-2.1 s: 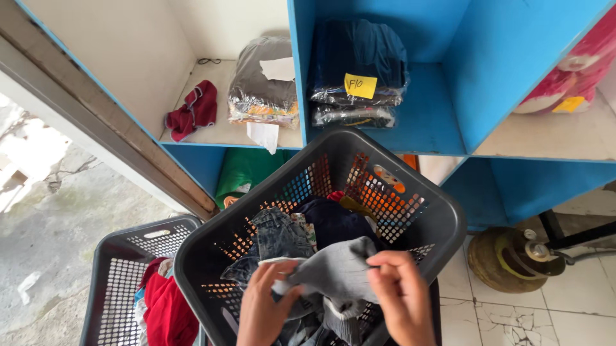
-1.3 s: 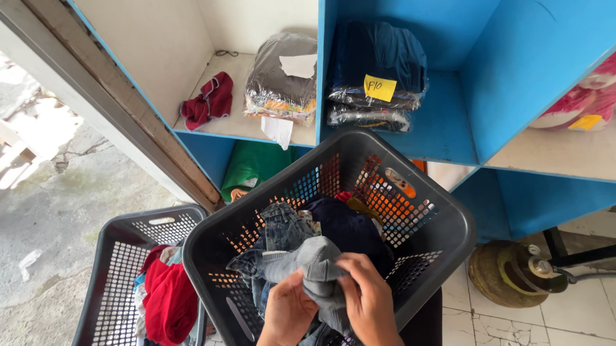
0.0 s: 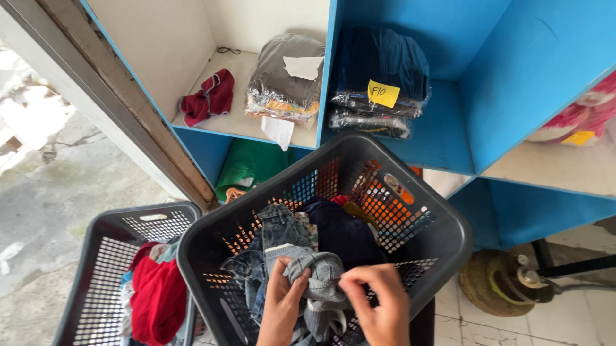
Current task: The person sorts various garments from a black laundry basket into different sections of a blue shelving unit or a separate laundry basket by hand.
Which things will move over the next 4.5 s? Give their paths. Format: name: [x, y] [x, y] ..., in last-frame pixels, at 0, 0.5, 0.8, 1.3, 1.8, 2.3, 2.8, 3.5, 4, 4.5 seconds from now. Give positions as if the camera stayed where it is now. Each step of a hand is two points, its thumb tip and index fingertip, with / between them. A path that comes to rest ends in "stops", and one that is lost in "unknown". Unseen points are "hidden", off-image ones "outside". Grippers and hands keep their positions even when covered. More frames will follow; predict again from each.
grey knit sweater with white trim: [318, 279] [326, 286] [340, 278] [333, 266] [326, 282] [334, 286] [316, 289] [338, 302] [361, 280] [310, 245]
left hand: [306, 271]/[302, 267] [313, 298]/[319, 271] [326, 303]/[324, 271] [319, 280]/[319, 274] [318, 283]/[327, 284] [325, 307]/[326, 285] [306, 308]/[314, 273] [349, 327]/[329, 281] [314, 275]/[313, 245] [278, 228]/[273, 210]
right hand: [345, 281]/[351, 274] [342, 290]/[345, 282] [374, 284]/[375, 274] [341, 298]/[347, 286] [341, 283]/[342, 277] [368, 274]/[355, 278] [343, 271]/[334, 269] [374, 310]/[390, 303] [533, 249]/[554, 246] [491, 210]/[506, 199]

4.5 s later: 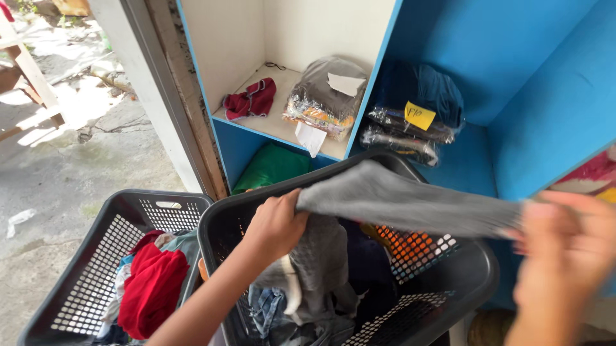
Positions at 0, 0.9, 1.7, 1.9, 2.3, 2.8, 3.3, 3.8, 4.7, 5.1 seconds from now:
grey knit sweater with white trim: [337, 231] [356, 278] [378, 212] [380, 200] [310, 293] [340, 294] [318, 286] [337, 294] [311, 292] [341, 282]
left hand: [306, 212]/[303, 194] [355, 255]/[336, 222] [311, 137]/[326, 143] [322, 148]/[334, 135] [328, 254]/[322, 225] [306, 245]/[318, 222] [323, 269]/[338, 254] [293, 268]/[310, 228] [309, 264]/[321, 253] [299, 265]/[296, 208]
right hand: [536, 216]/[550, 210] [385, 215]/[389, 215] [529, 187]/[521, 192] [486, 198]/[484, 201] [315, 262]/[320, 248] [363, 266]/[359, 260] [323, 297]/[342, 239] [370, 270]/[358, 258] [319, 291]/[326, 268] [387, 263]/[375, 247]

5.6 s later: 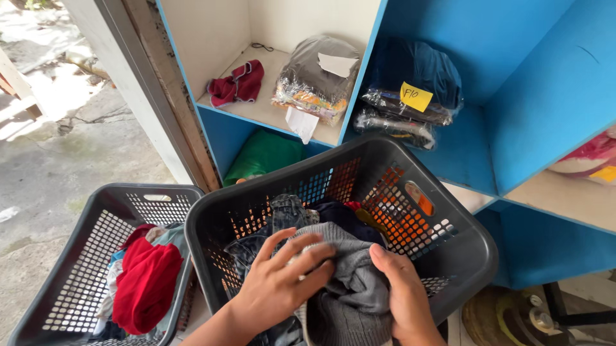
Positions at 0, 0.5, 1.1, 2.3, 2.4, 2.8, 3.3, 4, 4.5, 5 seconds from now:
grey knit sweater with white trim: [346, 286] [355, 289] [349, 290] [352, 285] [353, 286] [352, 299] [327, 271] [327, 264] [362, 271] [302, 287]
left hand: [320, 281]/[326, 268] [341, 292]/[324, 248] [322, 271]/[322, 238] [296, 271]/[303, 238] [311, 272]/[310, 233] [341, 268]/[332, 256] [304, 224]/[323, 226] [250, 206]/[247, 204] [319, 243]/[324, 244] [296, 216]/[313, 233]
right hand: [382, 250]/[372, 254] [388, 246]/[374, 251] [368, 259]/[368, 284] [438, 274]/[427, 263] [408, 272]/[402, 262] [367, 269]/[373, 266] [343, 260]/[361, 227] [399, 258]/[391, 236] [420, 231]/[410, 221] [343, 269]/[350, 250]

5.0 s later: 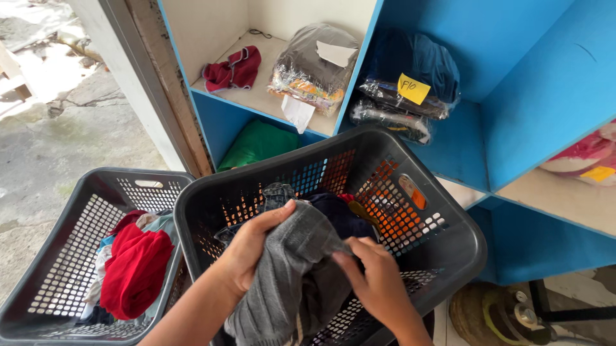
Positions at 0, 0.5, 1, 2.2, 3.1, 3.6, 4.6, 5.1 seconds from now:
grey knit sweater with white trim: [294, 274] [332, 267] [332, 275] [334, 251] [335, 252] [359, 253] [311, 260] [357, 250]
left hand: [290, 202]/[306, 220] [317, 267]/[301, 251] [289, 228]/[307, 231] [295, 222]/[309, 217] [302, 211]/[287, 212] [320, 234]/[332, 235] [289, 245]/[294, 233] [351, 272]/[323, 218]
right hand: [334, 257]/[342, 239] [377, 236]/[353, 233] [389, 223]/[392, 224] [387, 224]/[402, 214] [394, 238]/[384, 230] [392, 230]/[391, 244] [316, 283]/[317, 277] [424, 229]/[431, 216]

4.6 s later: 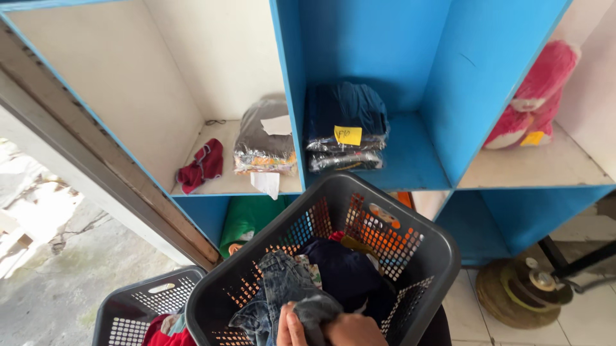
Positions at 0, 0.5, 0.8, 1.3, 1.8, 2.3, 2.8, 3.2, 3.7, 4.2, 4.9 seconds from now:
grey knit sweater with white trim: [318, 317] [345, 301] [364, 289] [329, 314] [332, 308] [346, 318] [348, 316] [350, 317] [334, 320] [329, 316] [332, 321]
left hand: [295, 311]/[296, 297] [348, 320]/[312, 279] [321, 297]/[305, 283] [309, 300]/[316, 310] [338, 317]/[327, 300] [323, 323]/[320, 318] [349, 334]/[327, 299] [340, 331]/[348, 325] [311, 318]/[327, 306] outside/[329, 301] [326, 317]/[325, 310]
right hand: [328, 337]/[328, 331] [390, 266]/[392, 252] [413, 269]/[426, 261] [333, 333]/[333, 317] [342, 318]/[346, 308] [379, 300]/[365, 296] [369, 298]/[363, 310] [366, 288]/[365, 300] [345, 304]/[348, 295] [340, 335]/[352, 332] [351, 327]/[354, 293]

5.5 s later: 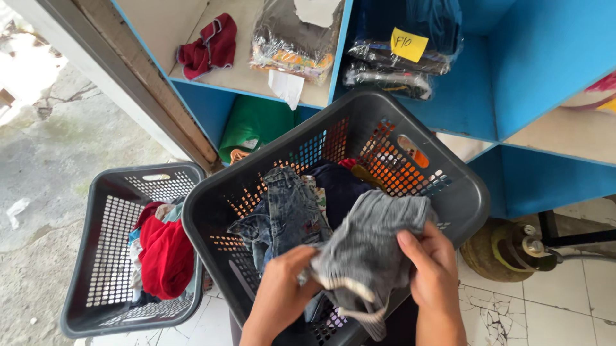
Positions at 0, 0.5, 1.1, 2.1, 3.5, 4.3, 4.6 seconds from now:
grey knit sweater with white trim: [368, 252] [317, 255] [361, 245] [347, 246] [342, 245] [328, 244] [332, 243]
left hand: [320, 280]/[320, 250] [312, 231]/[319, 225] [345, 300]/[332, 256] [341, 261]/[340, 251] [337, 260]/[332, 237] [318, 247]/[322, 234] [340, 263]/[330, 234]
right hand: [403, 234]/[395, 213] [337, 296]/[351, 263] [390, 209]/[386, 200] [379, 246]/[372, 245] [369, 258]/[368, 259] [349, 250]/[354, 234] [359, 246]/[361, 241]

